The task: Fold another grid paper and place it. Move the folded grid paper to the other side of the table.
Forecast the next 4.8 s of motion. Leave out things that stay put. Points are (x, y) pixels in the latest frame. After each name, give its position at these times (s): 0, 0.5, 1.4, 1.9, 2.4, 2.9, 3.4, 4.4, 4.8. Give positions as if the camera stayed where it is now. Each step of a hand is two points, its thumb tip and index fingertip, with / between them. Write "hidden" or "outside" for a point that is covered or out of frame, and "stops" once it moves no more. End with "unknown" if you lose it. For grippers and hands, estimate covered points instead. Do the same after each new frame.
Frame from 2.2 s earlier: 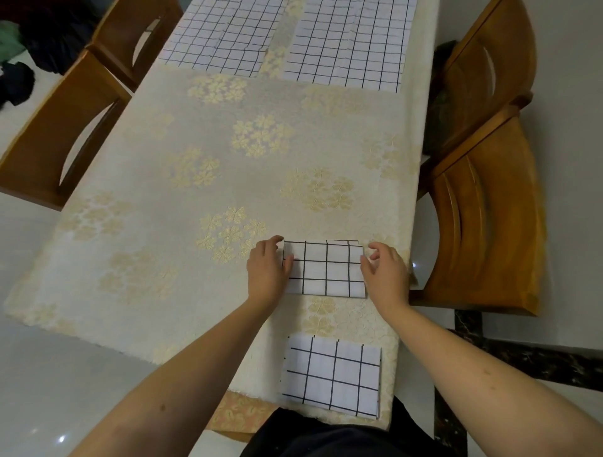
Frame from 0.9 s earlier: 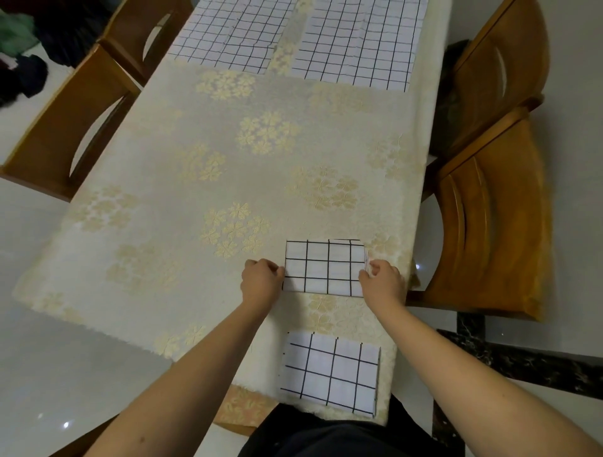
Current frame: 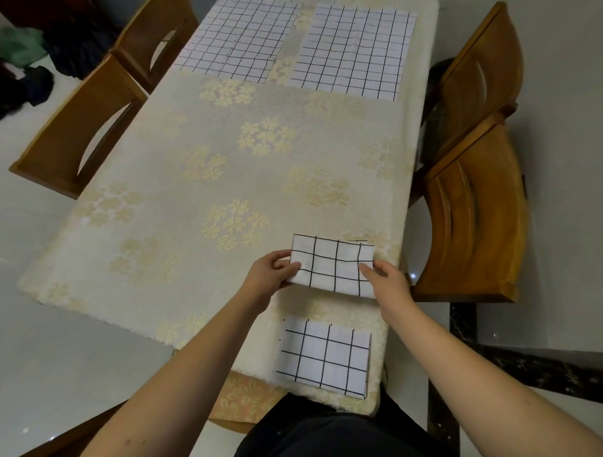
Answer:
small folded white grid cloth: (333, 266) (336, 285) (328, 352) (322, 353) (317, 348) stops
left hand: (298, 264)/(293, 252) (293, 274)/(295, 276) (285, 343)/(284, 335) (280, 339)/(274, 326) (309, 349)/(310, 320) (310, 358)/(302, 321) (304, 354)/(295, 315) outside outside
right hand: (362, 262)/(367, 259) (370, 288)/(386, 272) (370, 357)/(369, 346) (370, 352)/(374, 349) (320, 358)/(328, 331) (329, 356)/(345, 324) (331, 353)/(344, 317) outside outside

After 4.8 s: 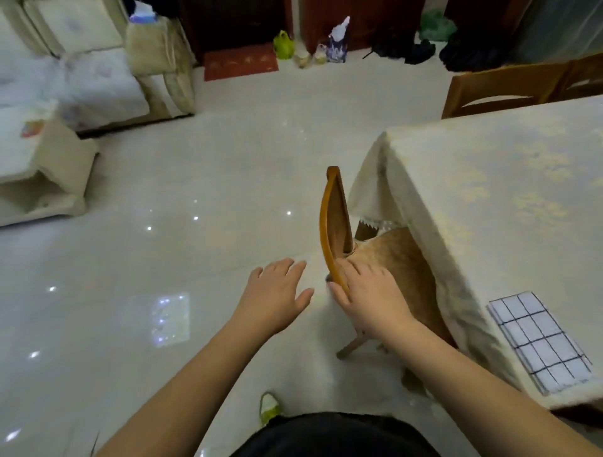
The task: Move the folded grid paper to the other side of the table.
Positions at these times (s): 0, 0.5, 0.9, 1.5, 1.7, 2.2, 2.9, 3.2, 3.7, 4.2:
left hand: (314, 283)/(305, 255) (219, 260)/(216, 240) (231, 208)/(228, 196) (222, 122)/(225, 128) (231, 101)/(236, 104) (292, 64)/(294, 71) (348, 36)/(353, 37) (374, 22)/(381, 24) (443, 11)/(453, 10) outside/(513, 0)
right hand: (326, 279)/(334, 258) (231, 253)/(243, 238) (245, 192)/(255, 188) (240, 125)/(252, 133) (248, 103)/(261, 112) (310, 69)/(320, 81) (358, 32)/(369, 37) (382, 21)/(393, 29) (455, 12)/(466, 19) (513, 2)/(522, 9)

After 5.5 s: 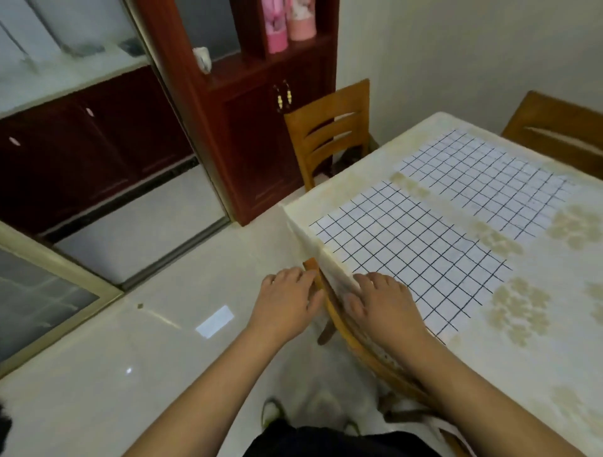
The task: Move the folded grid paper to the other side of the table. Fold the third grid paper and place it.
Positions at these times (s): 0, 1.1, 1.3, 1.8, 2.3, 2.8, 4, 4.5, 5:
white grid cloth: (410, 254) (410, 254) (410, 254) (410, 254) (410, 254) (404, 247) (401, 244) (400, 240) (402, 230)
left hand: (320, 289)/(314, 271) (389, 238)/(403, 228) (388, 245)/(406, 234) (381, 237)/(399, 228) (358, 225)/(371, 221) (365, 219)/(368, 216) (360, 218)/(362, 215) (361, 206)/(361, 203) (371, 179)/(375, 180)
right hand: (349, 291)/(354, 276) (419, 268)/(438, 258) (429, 274)/(443, 266) (430, 281)/(440, 273) (432, 284)/(437, 276) (437, 280)/(442, 280) (446, 267)/(444, 275) (451, 282)/(451, 277) (472, 267)/(474, 264)

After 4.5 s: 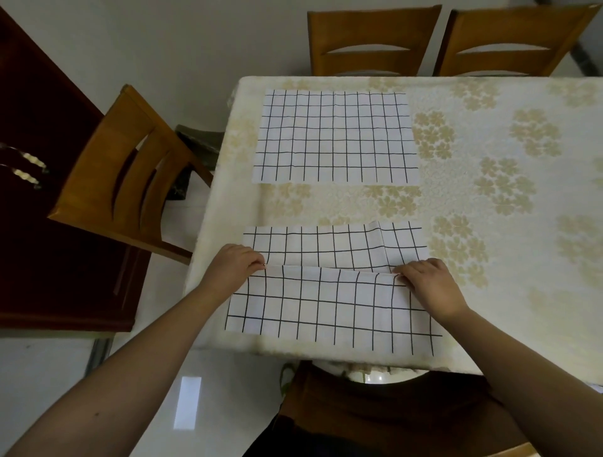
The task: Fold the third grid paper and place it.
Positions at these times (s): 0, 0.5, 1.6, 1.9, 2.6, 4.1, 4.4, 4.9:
white grid cloth: (332, 276) (331, 273) (319, 244) (326, 216) (331, 271) stops
left hand: (262, 269)/(259, 268) (250, 239)/(254, 232) (214, 216)/(216, 212) (214, 201)/(218, 190) (228, 320)/(250, 294) (292, 293)/(294, 267) (284, 288)/(284, 262) (261, 281)/(261, 263)
right hand: (403, 277)/(399, 273) (417, 259)/(417, 256) (434, 235)/(433, 231) (461, 223)/(453, 209) (422, 319)/(421, 299) (360, 297)/(373, 271) (376, 294)/(390, 270) (366, 298)/(371, 279)

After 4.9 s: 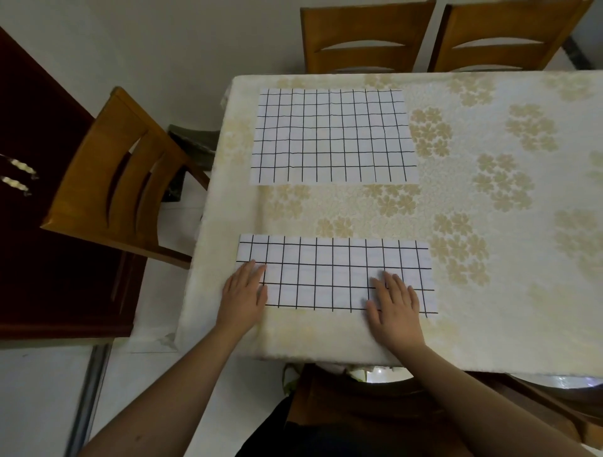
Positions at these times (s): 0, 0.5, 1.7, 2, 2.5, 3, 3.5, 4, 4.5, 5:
white grid cloth: (334, 273) (334, 273) (336, 272) (337, 272) (340, 270) (337, 274) (340, 277) (345, 285) (350, 268) (348, 260)
left hand: (262, 286)/(262, 267) (306, 259)/(313, 248) (337, 245)/(332, 232) (338, 245)/(336, 233) (337, 242)/(331, 226) (327, 249)/(320, 232) (321, 256)/(324, 251) (312, 260)/(324, 261) (312, 249)/(325, 249) (316, 248)/(330, 235)
right hand: (369, 299)/(374, 280) (338, 316)/(333, 325) (372, 293)/(378, 293) (394, 299)/(390, 299) (357, 292)/(363, 308) (357, 296)/(376, 303) (376, 292)/(376, 307) (396, 304)/(383, 305) (406, 293)/(390, 283) (417, 287)/(393, 266)

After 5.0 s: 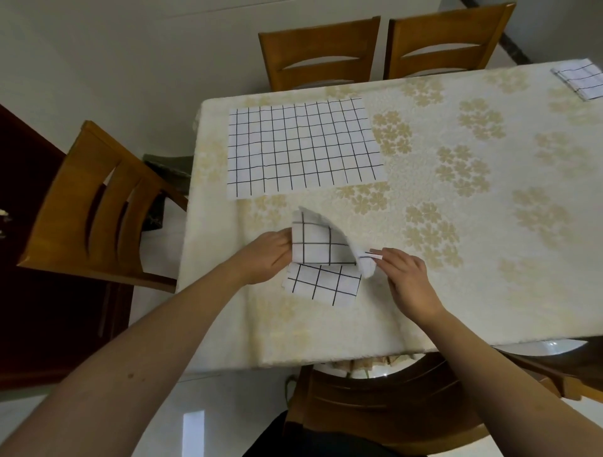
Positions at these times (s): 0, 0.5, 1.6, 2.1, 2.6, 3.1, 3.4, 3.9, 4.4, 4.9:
white grid cloth: (328, 257) (326, 270) (327, 272) (321, 251) (315, 285) (318, 287) (317, 290) (317, 296) stops
left hand: (296, 249)/(308, 236) (296, 245)/(300, 232) (325, 246)/(324, 231) (316, 223)/(313, 219) (273, 268)/(270, 257) (273, 269)/(274, 272) (274, 279)/(269, 278) (274, 303)/(268, 299) stops
right hand: (395, 273)/(370, 257) (370, 259)/(366, 250) (348, 243)/(349, 238) (343, 259)/(346, 255) (354, 264)/(380, 274) (356, 261)/(358, 259) (357, 270)/(360, 270) (354, 279)/(364, 292) (360, 284)/(364, 296) (359, 288)/(364, 299)

